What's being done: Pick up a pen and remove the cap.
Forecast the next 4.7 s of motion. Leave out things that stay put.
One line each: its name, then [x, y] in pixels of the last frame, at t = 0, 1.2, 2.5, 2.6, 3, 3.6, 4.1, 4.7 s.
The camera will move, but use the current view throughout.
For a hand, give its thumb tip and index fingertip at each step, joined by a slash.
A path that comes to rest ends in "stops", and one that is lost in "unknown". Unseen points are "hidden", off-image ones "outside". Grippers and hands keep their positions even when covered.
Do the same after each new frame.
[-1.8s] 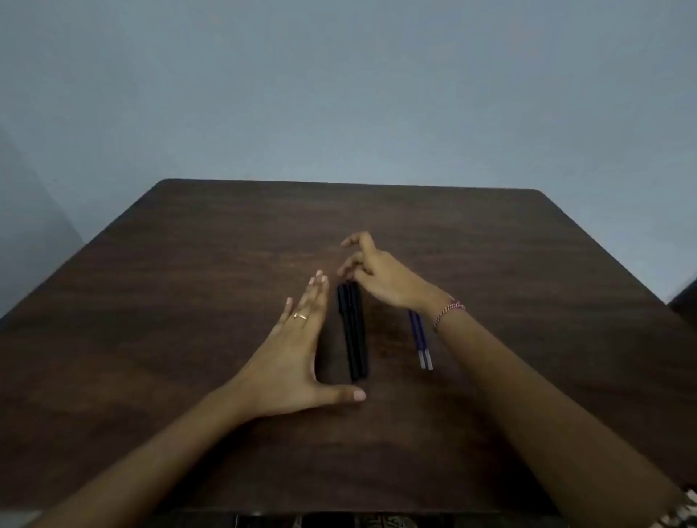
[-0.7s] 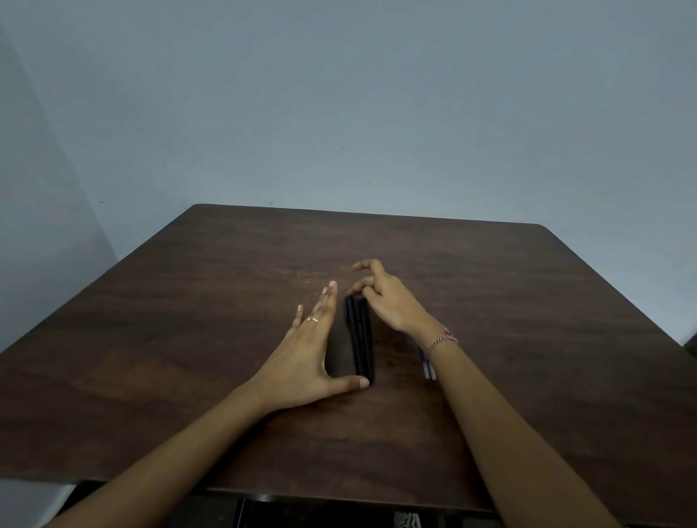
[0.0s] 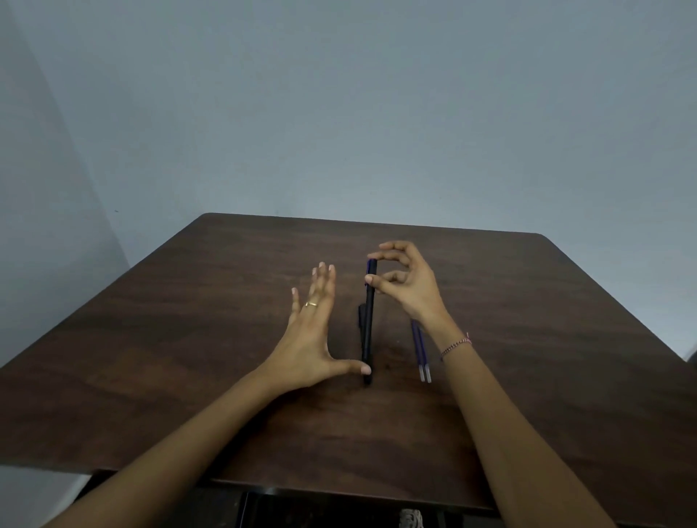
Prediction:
black pen barrel: [368, 335] [385, 309] [390, 288] [387, 287] [387, 276] [377, 294] [381, 300] [374, 303]
black pen cap with blue clip: [371, 274] [376, 253] [344, 317] stops
black pen grip with blue tip: hidden hidden [387, 242] [391, 240] [378, 227] [380, 242] [374, 244] [376, 247]
left hand: [376, 366]/[331, 263] [375, 248]/[389, 251] [361, 307]/[348, 302] [363, 305]/[348, 303] [356, 226]/[366, 229] [378, 246]/[386, 245] [383, 241]/[379, 240] [381, 244]/[378, 248]
right hand: [364, 277]/[380, 251] [373, 266]/[367, 275] [385, 258]/[377, 253] [388, 254]/[381, 245] [378, 246]/[380, 236] [376, 267]/[366, 267] [368, 269]/[371, 270] [374, 261]/[363, 266]

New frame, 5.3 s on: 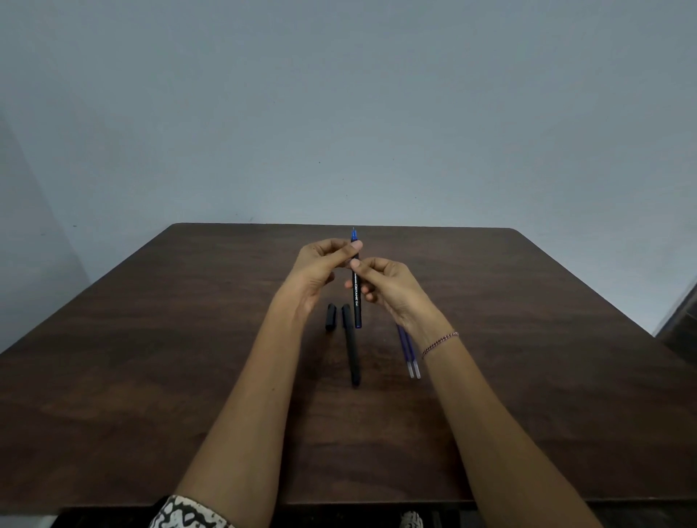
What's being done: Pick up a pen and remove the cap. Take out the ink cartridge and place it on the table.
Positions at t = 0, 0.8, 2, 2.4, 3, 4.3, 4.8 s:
black pen barrel: [357, 297] [359, 299] [352, 316] [355, 308] [359, 295] [344, 305] [345, 303]
black pen grip with blue tip: [355, 244] [353, 248] [335, 243] [310, 275] [314, 318] [321, 324] [321, 324]
blue ink cartridge: hidden hidden [344, 269] [352, 263] [359, 250] [316, 237] [275, 272]
left hand: [362, 244]/[357, 251] [355, 235]/[364, 243] [338, 233]/[340, 237] [316, 268]/[307, 263] [325, 305]/[311, 303] [308, 221]/[307, 225] [273, 247]/[268, 252]
right hand: [349, 262]/[347, 268] [349, 261]/[352, 268] [341, 275]/[342, 282] [348, 270]/[352, 279] [353, 255]/[354, 263] [332, 287]/[329, 284] [333, 284]/[330, 279]

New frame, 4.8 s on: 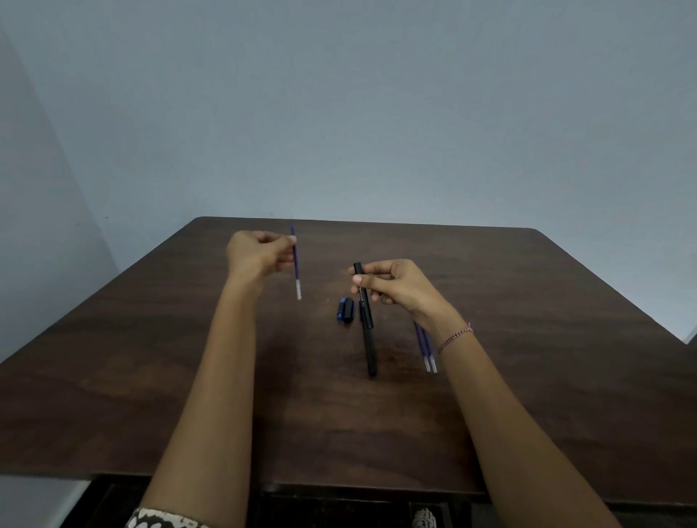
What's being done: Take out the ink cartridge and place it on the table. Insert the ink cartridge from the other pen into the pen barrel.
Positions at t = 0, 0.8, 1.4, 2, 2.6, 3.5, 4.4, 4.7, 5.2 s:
black pen barrel: [364, 295] [363, 292] [380, 280] [388, 292] [389, 293] [394, 296] [396, 299] [396, 294] [386, 276]
blue ink cartridge: [296, 262] [270, 333] stops
blue ink cartridge: [427, 342] [427, 342] [427, 342] [427, 342] [451, 336] [439, 232] [432, 238] [404, 254] [397, 241]
left hand: [294, 239]/[289, 244] [274, 324]/[265, 318] [377, 274]/[368, 279] [393, 295]/[386, 292] [394, 293]/[386, 290] [399, 301]/[391, 293] [400, 304]/[394, 295] [401, 299]/[394, 288] [392, 280]/[385, 272]
right hand: [353, 277]/[349, 271] [352, 275]/[352, 271] [373, 259]/[380, 253] [415, 302]/[422, 307] [421, 308]/[437, 307] [462, 215]/[466, 204] [452, 219]/[454, 208] [411, 238]/[417, 206] [406, 225]/[408, 209]

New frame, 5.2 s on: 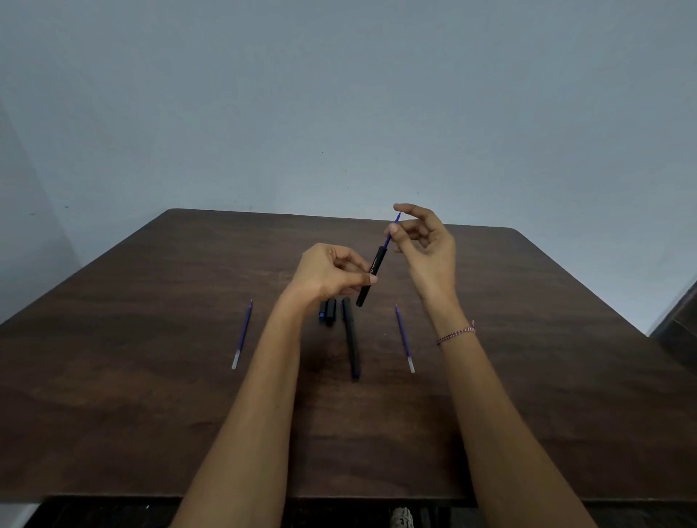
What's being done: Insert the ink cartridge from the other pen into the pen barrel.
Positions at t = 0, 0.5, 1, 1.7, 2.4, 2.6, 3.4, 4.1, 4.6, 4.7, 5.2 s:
black pen barrel: [371, 275] [364, 266] [331, 255] [329, 256] [357, 290] [357, 293] [352, 293] [356, 286] stops
black pen grip with blue tip: [322, 312] [322, 312] [323, 308] [365, 264] [426, 245] [422, 238] [409, 242] [391, 247] [389, 249] [391, 246] [382, 241]
blue ink cartridge: [387, 241] [375, 233] [338, 219] [333, 218] [380, 260] [382, 264] [379, 265] hidden hidden hidden hidden
left hand: [377, 280]/[370, 271] [367, 269]/[363, 261] [336, 259]/[330, 252] [333, 258]/[327, 251] [360, 295]/[356, 288] [362, 297]/[357, 289] [355, 296]/[354, 288] [360, 291]/[357, 282] [362, 293]/[361, 282] [363, 291]/[363, 279] [363, 287]/[361, 275]
right hand: [393, 223]/[395, 206] [381, 225]/[390, 195] [313, 321]/[326, 272] [357, 278]/[363, 239] [406, 233]/[418, 229] [415, 228]/[417, 224] [395, 236]/[411, 221] [386, 239]/[388, 237] [380, 241]/[385, 243] [384, 235]/[382, 240] [392, 232]/[377, 226]

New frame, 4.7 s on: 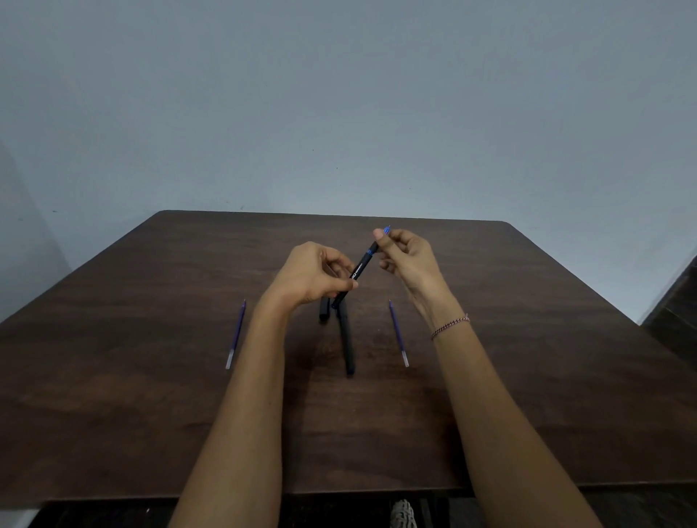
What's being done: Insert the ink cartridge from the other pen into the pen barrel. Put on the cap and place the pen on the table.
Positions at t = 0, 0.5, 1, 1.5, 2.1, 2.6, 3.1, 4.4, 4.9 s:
black pen barrel: [351, 281] [349, 279] [351, 280] [353, 283] [350, 288] [353, 290] [350, 291] [313, 273] [318, 276]
black pen cap with blue clip: [323, 310] [323, 310] [323, 310] [323, 310] [323, 310] [323, 310] [323, 310] [320, 299] [359, 263]
black pen grip with blue tip: [380, 241] [373, 236] [374, 237] [375, 239] [369, 241] [370, 242] [368, 245] [326, 227] [331, 229]
left hand: [356, 287]/[355, 275] [356, 284]/[353, 271] [357, 286]/[354, 273] [357, 291]/[354, 277] [360, 295]/[355, 281] [364, 286]/[358, 282] [362, 286]/[355, 282] [326, 258]/[319, 257] [331, 261]/[324, 257]
right hand: [375, 230]/[374, 236] [382, 228]/[368, 221] [372, 234]/[364, 235] [370, 232]/[364, 239] [367, 238]/[358, 234] [363, 235]/[359, 237] [366, 235]/[356, 238] [310, 311]/[318, 268] [346, 276]/[344, 248]

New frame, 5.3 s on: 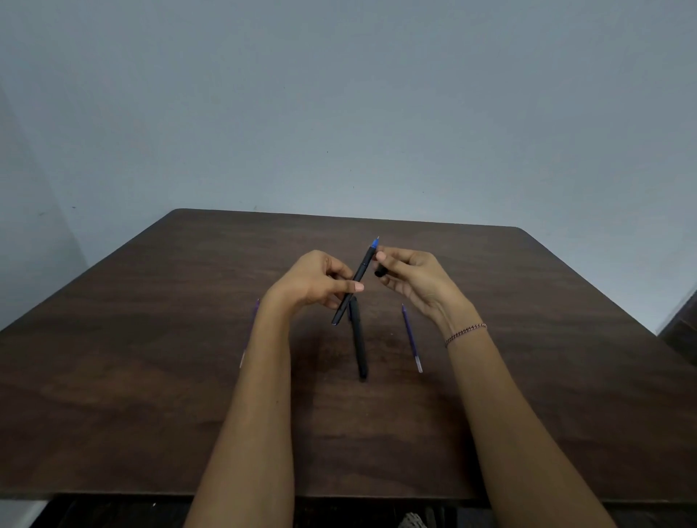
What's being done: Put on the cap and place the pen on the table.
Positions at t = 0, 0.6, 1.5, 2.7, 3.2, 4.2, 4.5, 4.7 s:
black pen barrel: [347, 298] [356, 299] [354, 308] [368, 302] [404, 287] [513, 350] stops
black pen cap with blue clip: [383, 267] [390, 263] [396, 249] [390, 248] [420, 234] [489, 310] [486, 310] [483, 310]
left hand: [364, 288]/[356, 283] [372, 292]/[363, 285] [371, 300]/[363, 293] [378, 284]/[376, 283] [403, 261]/[398, 270] [367, 255]/[377, 270] stops
right hand: [375, 258]/[369, 254] [385, 247]/[376, 248] [396, 242]/[400, 233] [371, 278]/[387, 234] [403, 258]/[426, 213] [492, 330]/[509, 306] [489, 329]/[502, 308] [489, 327]/[502, 308]

